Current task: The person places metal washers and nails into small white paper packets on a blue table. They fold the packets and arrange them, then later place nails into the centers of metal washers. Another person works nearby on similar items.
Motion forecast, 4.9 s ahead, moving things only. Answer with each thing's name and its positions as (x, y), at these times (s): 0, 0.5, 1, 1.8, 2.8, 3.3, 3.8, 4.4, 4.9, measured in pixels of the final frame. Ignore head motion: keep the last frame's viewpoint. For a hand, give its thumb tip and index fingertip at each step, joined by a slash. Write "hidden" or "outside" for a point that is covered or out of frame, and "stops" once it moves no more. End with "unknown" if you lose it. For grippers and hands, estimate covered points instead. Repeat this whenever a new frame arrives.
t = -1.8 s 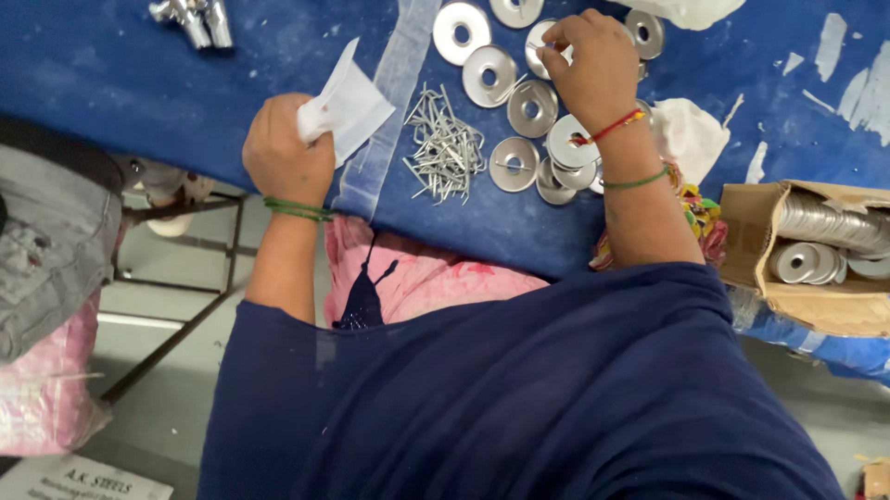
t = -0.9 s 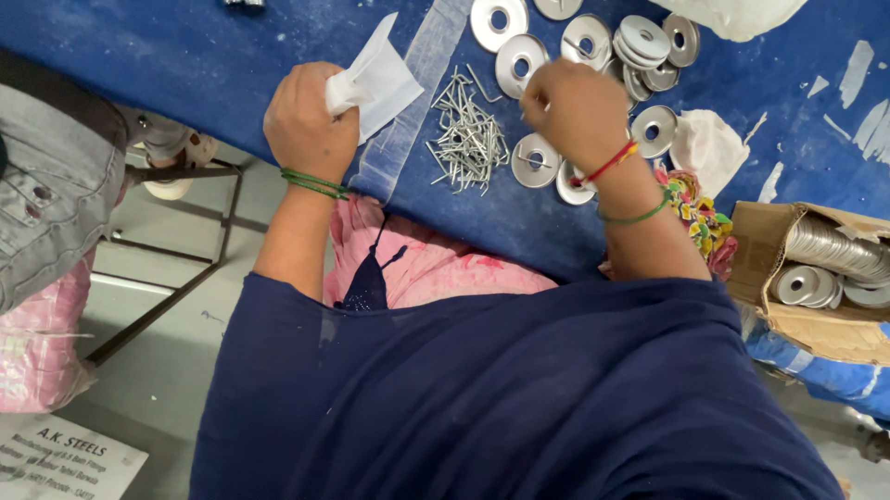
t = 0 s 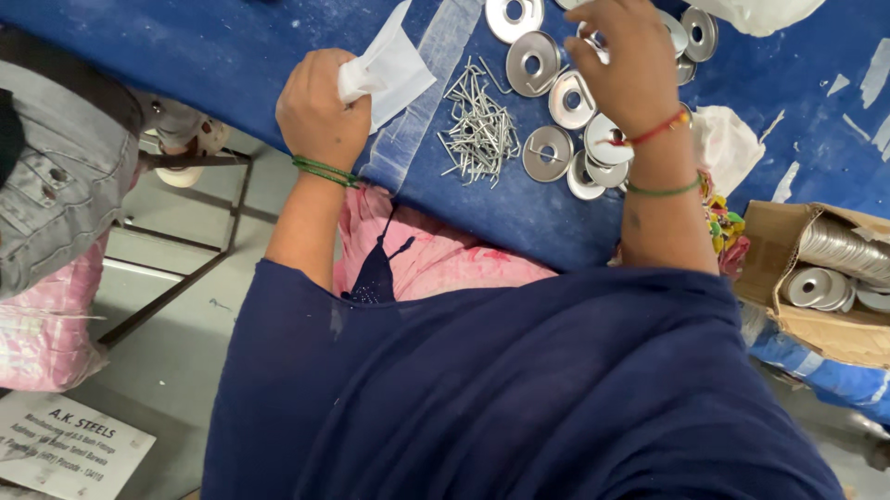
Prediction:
bunch of white paper packets: (353, 81) (449, 189) (496, 233) (508, 242) (490, 236) (493, 235) (484, 230) (498, 231) (493, 228)
white paper packet: (394, 69) (515, 200) (575, 227) (565, 215) (555, 233) (550, 189) (528, 183) (535, 192) (571, 201)
round steel washer: (548, 153) (548, 153) (548, 153) (548, 153) (548, 153) (548, 153) (548, 153) (566, 181) hidden
bent steel nail: (545, 154) (545, 154) (545, 154) (545, 154) (545, 154) (545, 154) (545, 154) (565, 186) hidden
left hand: (359, 79)/(348, 64) (480, 191)/(465, 162) (528, 228)/(521, 201) (534, 218)/(528, 199) (517, 215)/(508, 200) (518, 212)/(507, 196) (498, 201)/(492, 188) (515, 208)/(511, 187) (526, 214)/(509, 189)
right hand: (582, 49)/(579, 30) (569, 222)/(584, 183) (585, 216)/(577, 211) (615, 203)/(612, 223) (585, 236)/(587, 224) (593, 221)/(572, 233) (618, 164)/(628, 165) (631, 182)/(636, 184) (610, 201)/(605, 186)

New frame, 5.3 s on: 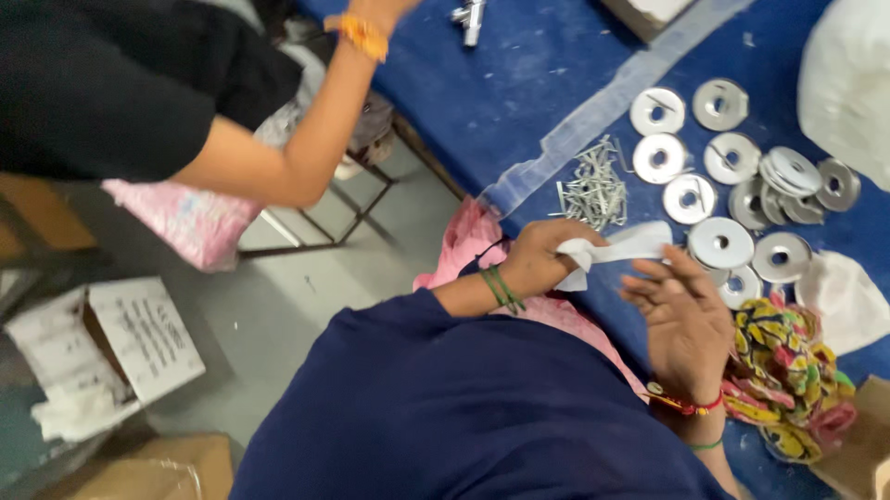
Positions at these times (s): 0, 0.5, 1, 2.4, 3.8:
bunch of white paper packets: (573, 264) (565, 261) (610, 267) (600, 271) (552, 227)
white paper packet: (629, 243) (609, 258) (644, 268) (655, 247) (535, 107)
left hand: (592, 259)/(606, 243) (601, 255)/(593, 234) (628, 268)/(629, 242) (609, 284)/(612, 259) (569, 202)/(573, 170)
right hand: (673, 283)/(665, 251) (626, 286)/(634, 288) (614, 277)/(609, 262) (670, 270)/(653, 247) (575, 215)/(576, 207)

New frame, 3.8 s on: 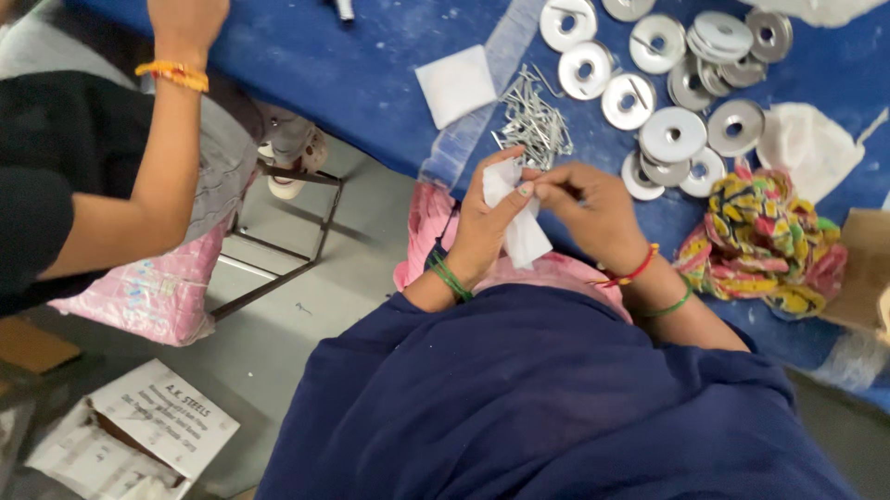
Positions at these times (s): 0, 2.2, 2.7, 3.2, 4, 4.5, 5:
bunch of white paper packets: (515, 215) (535, 221) (556, 227) (559, 247) (550, 235) (533, 216) (531, 210)
white paper packet: hidden (534, 151) (544, 148) (551, 149) (608, 182) (568, 153) (568, 152)
round steel washer: (629, 101) (629, 101) (589, 164) hidden hidden hidden hidden
bent steel nail: (637, 93) (637, 93) (583, 180) hidden hidden hidden hidden
left hand: (522, 186)/(516, 150) (522, 150)/(527, 143) (548, 158)/(539, 141) (559, 164)/(563, 165) (578, 186)/(577, 149) (555, 184)/(534, 179) (536, 179)/(547, 160)

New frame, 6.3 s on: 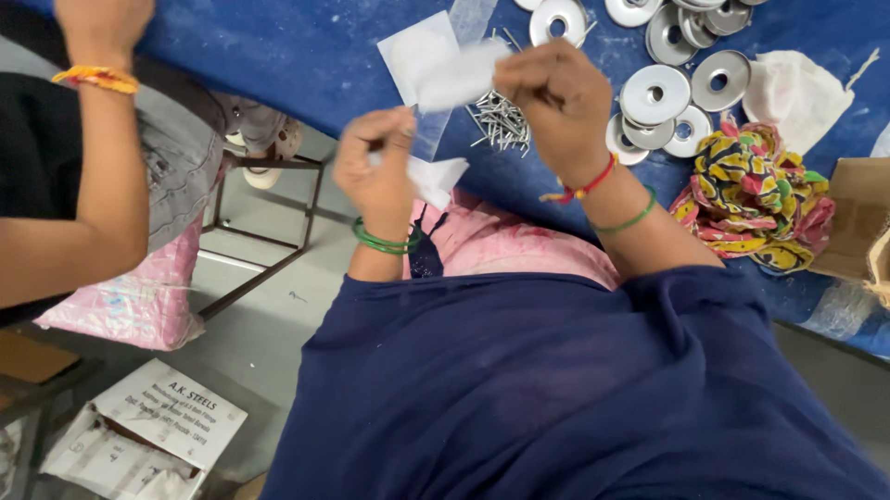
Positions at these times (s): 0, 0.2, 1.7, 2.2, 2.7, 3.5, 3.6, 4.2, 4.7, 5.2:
bunch of white paper packets: (432, 179) (413, 171) (506, 194) (479, 197) (469, 184) (525, 210) (526, 212) (526, 200) (507, 179) (510, 180)
white paper packet: (459, 76) (408, 15) (427, 20) stops
white paper packet: hidden hidden (587, 142) (536, 150) (494, 109) (577, 132) (570, 134) (597, 139) (568, 141) (555, 138)
round steel washer: (558, 26) (558, 26) (558, 26) (558, 26) (585, 55) hidden hidden hidden hidden hidden
left hand: (414, 122)/(402, 120) (355, 111)/(346, 108) (526, 171)/(536, 153) (508, 151)/(506, 146) (473, 122)/(466, 129) (552, 149)/(542, 141) (546, 144)/(543, 142) (561, 142)/(561, 126) (533, 135)/(527, 136) (532, 157)/(531, 143)
right hand: (510, 87)/(498, 75) (485, 80)/(475, 42) (586, 167)/(586, 138) (604, 49)/(602, 66) (633, 48)/(632, 51) (605, 126)/(609, 126) (610, 128)/(605, 119) (618, 134)/(616, 134) (599, 142)/(559, 134) (559, 152)/(553, 148)

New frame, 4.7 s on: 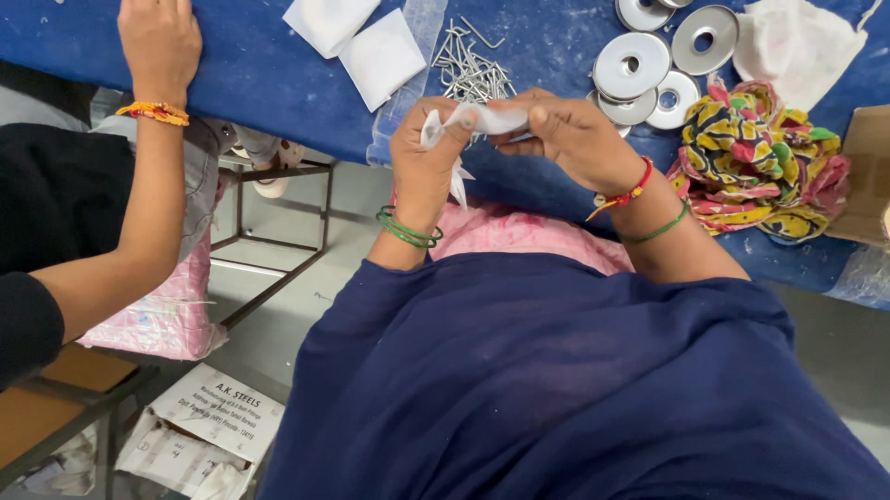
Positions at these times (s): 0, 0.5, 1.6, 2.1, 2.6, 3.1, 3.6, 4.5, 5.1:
bunch of white paper packets: (451, 164) (454, 165) (446, 151) (434, 160) (444, 156) (454, 154) (457, 161) (439, 182) (426, 173)
white paper packet: (489, 119) (486, 117) (487, 91) (479, 116) (356, 30) (340, 22) stops
white paper packet: hidden hidden hidden hidden hidden (496, 123) (509, 122) (504, 167) (473, 106)
left hand: (470, 115)/(466, 117) (475, 138)/(468, 124) (472, 138)/(461, 134) (463, 142)/(460, 117) (385, 63)/(373, 36) (422, 101)/(440, 68) (490, 128)/(479, 122) (478, 147)/(486, 128) (441, 113)/(439, 116)
right hand: (535, 115)/(497, 111) (506, 129)/(501, 125) (520, 127)/(493, 111) (498, 122)/(487, 109) (531, 80)/(540, 87) (494, 150)/(497, 138) (529, 122)/(516, 113) (533, 163)/(521, 157) (516, 53)/(519, 73)

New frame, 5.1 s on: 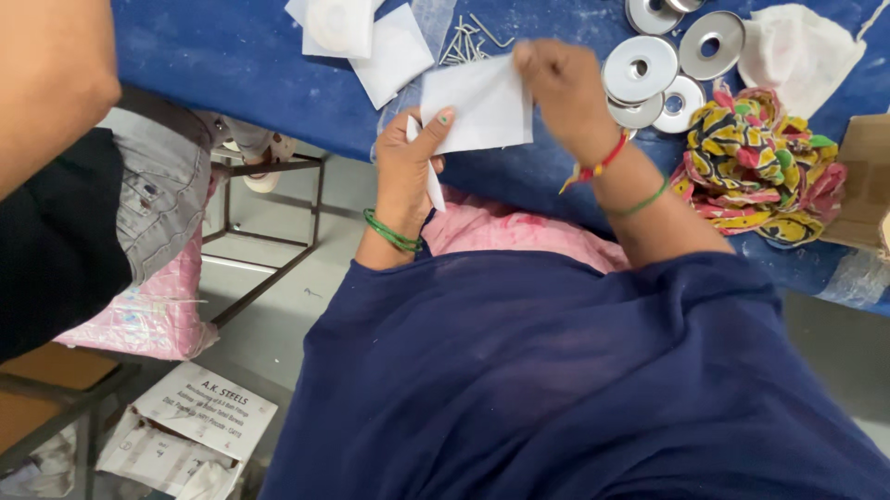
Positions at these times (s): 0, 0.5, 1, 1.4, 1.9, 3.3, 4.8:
bunch of white paper packets: (428, 172) (414, 166) (425, 173) (427, 169) (441, 178) (457, 181) (465, 161)
white paper packet: (477, 106) (438, 72) (448, 78) (450, 75) (470, 84) (485, 107) (496, 112)
round steel washer: outside outside outside (543, 18) (508, 65) hidden hidden
bent steel nail: hidden hidden hidden (543, 2) (517, 50) hidden hidden
left hand: (445, 112)/(442, 114) (401, 101)/(409, 117) (413, 107)/(421, 107) (417, 103)/(425, 107) (450, 113)/(453, 113) (477, 134)/(481, 117) (495, 148)/(492, 139)

